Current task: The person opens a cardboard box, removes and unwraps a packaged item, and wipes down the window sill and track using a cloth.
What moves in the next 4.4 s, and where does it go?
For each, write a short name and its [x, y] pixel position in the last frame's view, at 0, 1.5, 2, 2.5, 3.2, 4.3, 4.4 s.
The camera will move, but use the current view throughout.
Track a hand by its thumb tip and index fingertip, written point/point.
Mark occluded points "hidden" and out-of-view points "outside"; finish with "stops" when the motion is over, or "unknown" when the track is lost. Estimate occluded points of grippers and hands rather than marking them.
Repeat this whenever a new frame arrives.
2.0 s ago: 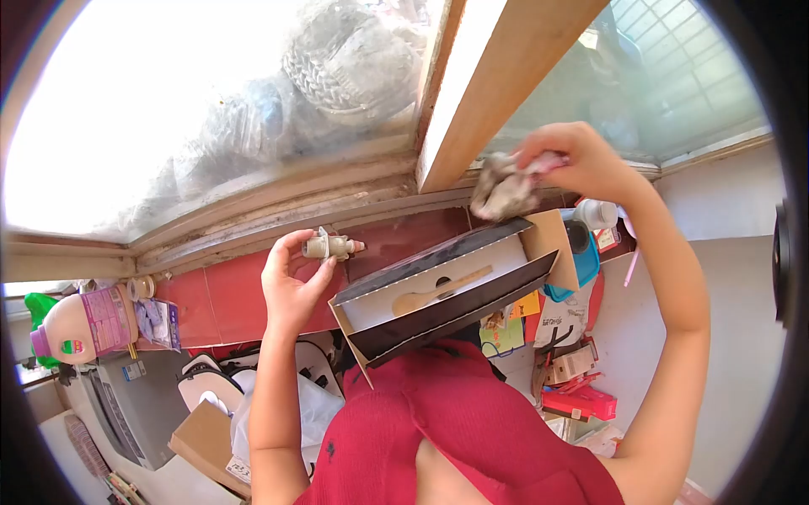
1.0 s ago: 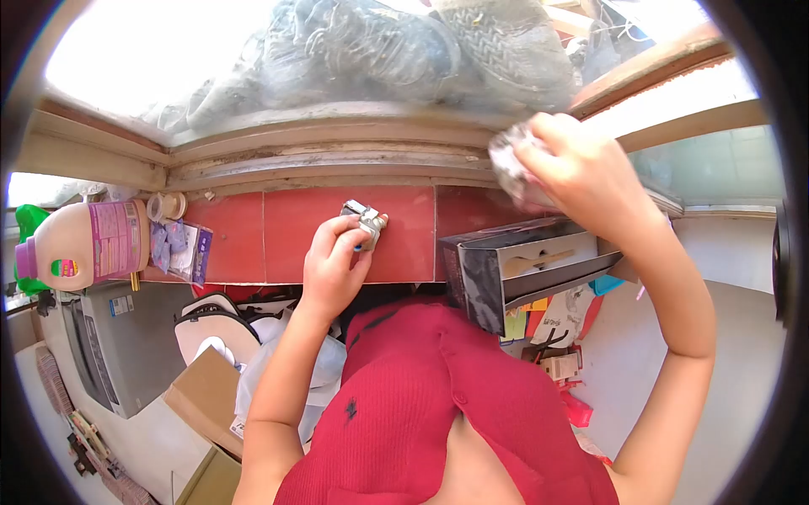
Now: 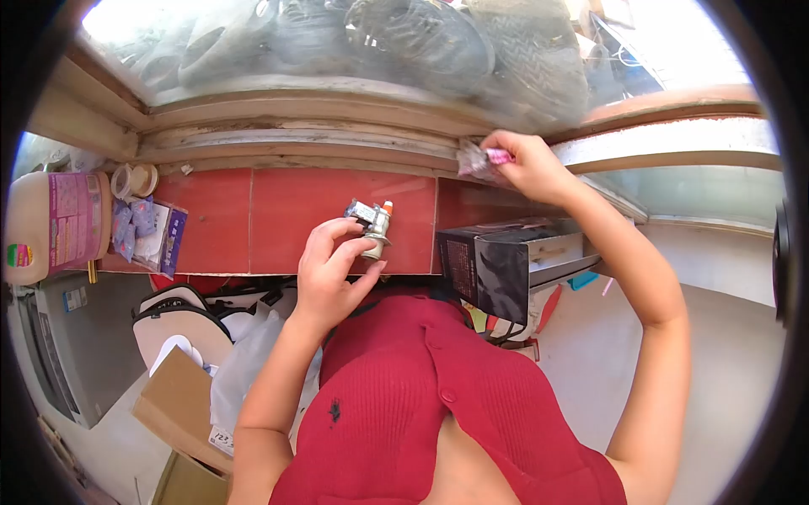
dirty pink and grey cloth: [479, 159] [377, 136] [486, 169] [313, 152] [369, 148] [528, 153] [524, 159]
left hand: [376, 262]/[370, 245] [359, 243]/[349, 230] [363, 240]/[350, 226] [346, 251]/[328, 238] [366, 180]/[332, 154] [513, 175]/[527, 168] [508, 180]/[513, 172]
right hand: [498, 159]/[488, 151] [412, 116]/[385, 109] [510, 175]/[503, 163] [323, 156]/[324, 135] [382, 122]/[381, 133] [674, 151]/[688, 152] [672, 142]/[682, 144]

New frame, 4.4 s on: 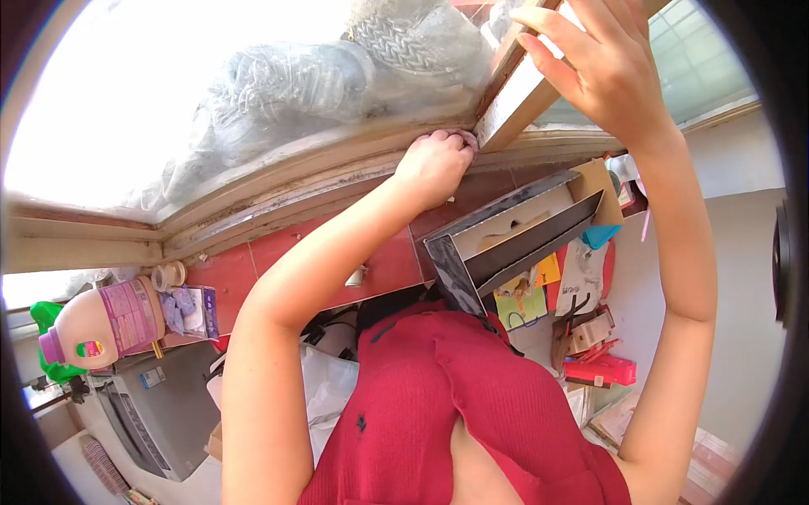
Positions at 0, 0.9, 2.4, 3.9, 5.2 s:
dirty pink and grey cloth: [465, 139] [441, 153] [416, 131] [201, 213] [178, 234]
left hand: [457, 167]/[461, 156] [431, 169]/[439, 162] [409, 149]/[415, 144] [196, 215]/[197, 209] [174, 248]/[172, 234]
right hand: [544, 31]/[545, 22] outside/[515, 5] [516, 12]/[513, 10] [544, 20]/[530, 7] [542, 22]/[525, 8]

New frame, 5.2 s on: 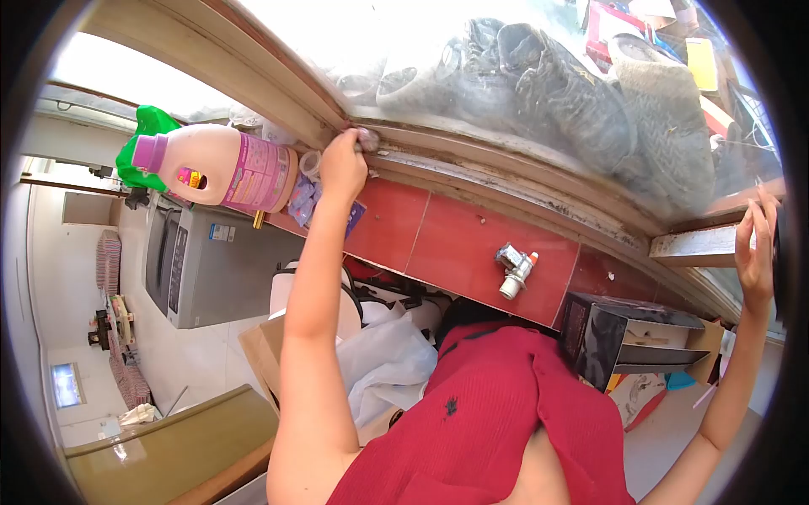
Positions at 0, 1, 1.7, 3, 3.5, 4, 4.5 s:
dirty pink and grey cloth: [365, 139] [438, 146] [511, 186] [573, 217] [577, 221] [591, 214] [646, 233]
left hand: [353, 148]/[360, 135] [432, 143]/[434, 130] [559, 207]/[557, 201] [618, 243]/[621, 230] [628, 255]/[633, 248] [599, 192]/[608, 184] [557, 238]/[566, 202]
right hand: [758, 212]/[756, 196] [756, 206]/[755, 198] [756, 206]/[756, 204] [662, 253]/[664, 250] [663, 256]/[668, 256] [645, 260]/[650, 241] [659, 241]/[659, 223]

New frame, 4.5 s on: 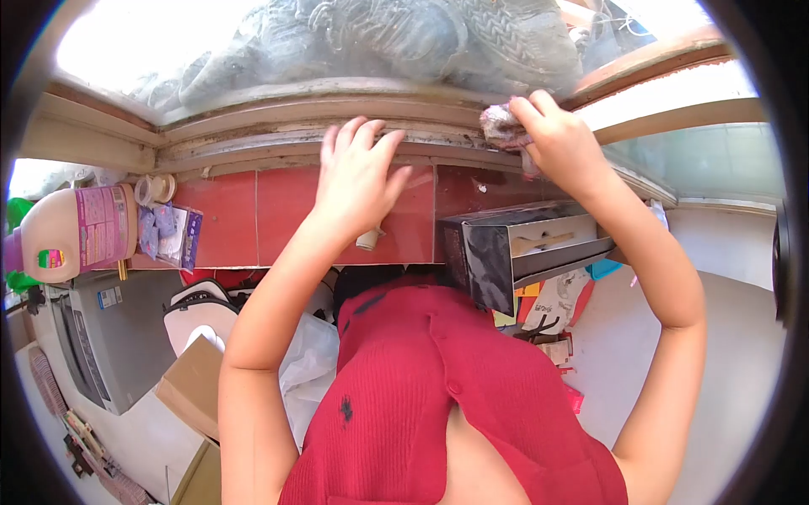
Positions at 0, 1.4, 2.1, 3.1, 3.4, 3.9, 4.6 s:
dirty pink and grey cloth: [506, 129] [479, 145] [507, 132] [498, 155] [512, 160] [490, 153] [490, 166]
left hand: [398, 167]/[397, 126] [311, 171]/[311, 137] [327, 158]/[327, 130] [384, 135]/[363, 135] [368, 127]/[359, 125] [387, 142]/[381, 133] [396, 134]/[370, 134]
right hand: [524, 134]/[518, 113] [497, 147]/[489, 134] [518, 142]/[507, 117] [521, 148]/[490, 132] [537, 159]/[507, 147] [505, 157]/[499, 132] [509, 158]/[485, 137]

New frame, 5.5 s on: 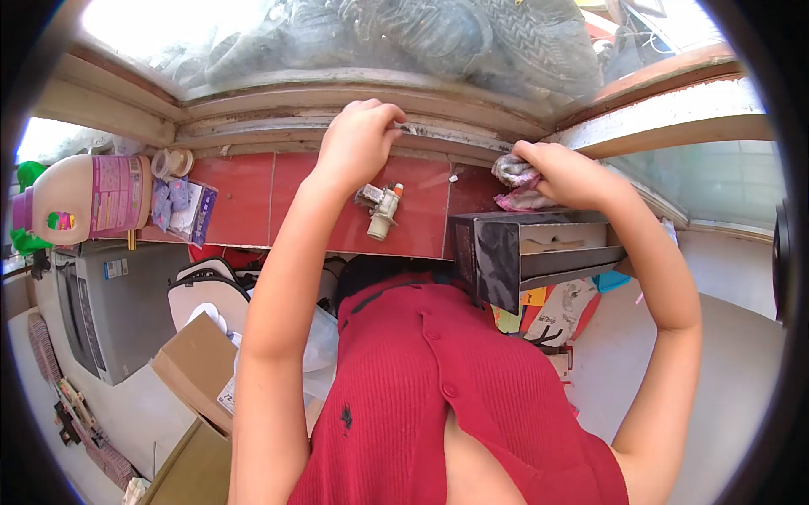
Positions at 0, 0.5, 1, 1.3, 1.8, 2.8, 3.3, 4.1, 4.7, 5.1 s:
dirty pink and grey cloth: [517, 181] [495, 180] [497, 182] [483, 179] [430, 133] [288, 110] [370, 82] [176, 122] [520, 143] [486, 148]
left hand: [392, 128]/[395, 119] [397, 132]/[398, 130] [393, 124]/[394, 120] [355, 195]/[341, 155] [382, 231]/[352, 193] [347, 225]/[302, 190] [345, 225]/[305, 202] [342, 231]/[306, 209] [353, 233]/[320, 209] [388, 249]/[352, 202]
right hand: [540, 181]/[521, 163] [510, 180]/[500, 162] [513, 181]/[508, 162] [508, 186]/[498, 167] [466, 135]/[443, 117] [344, 116]/[313, 90] [422, 110]/[409, 93] [236, 113]/[205, 112] [550, 153]/[534, 135] [517, 157]/[508, 142]

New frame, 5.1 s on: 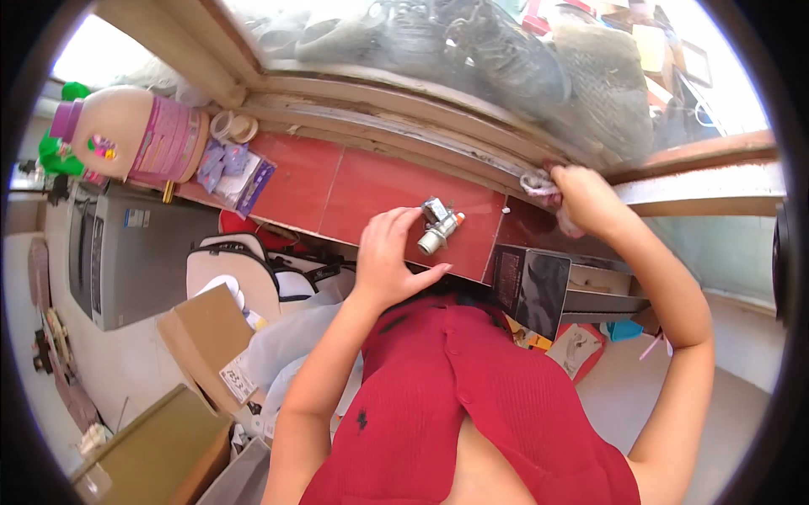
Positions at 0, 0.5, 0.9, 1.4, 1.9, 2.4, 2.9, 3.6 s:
dirty pink and grey cloth: [545, 189] [328, 125] [227, 128] [254, 174] [265, 172] stops
whitish tape roll: [224, 125] [224, 125] [224, 125] [225, 121] [208, 155] [219, 302] hidden hidden
beige tape roll: [243, 129] [243, 129] [243, 129] [243, 129] [233, 125] [231, 302] hidden hidden
left hand: [441, 262]/[420, 211] [412, 255]/[391, 218] [331, 257]/[298, 224] [223, 141]/[211, 129] [198, 166]/[203, 158] [207, 315]/[208, 286] [200, 432]/[171, 446] [216, 187]/[192, 177]
right hand: [567, 203]/[562, 188] [360, 131]/[354, 125] [252, 122]/[241, 104] [294, 161]/[278, 158] [222, 135]/[222, 113] [248, 259]/[215, 229] [266, 185]/[250, 171] [238, 182]/[234, 154]

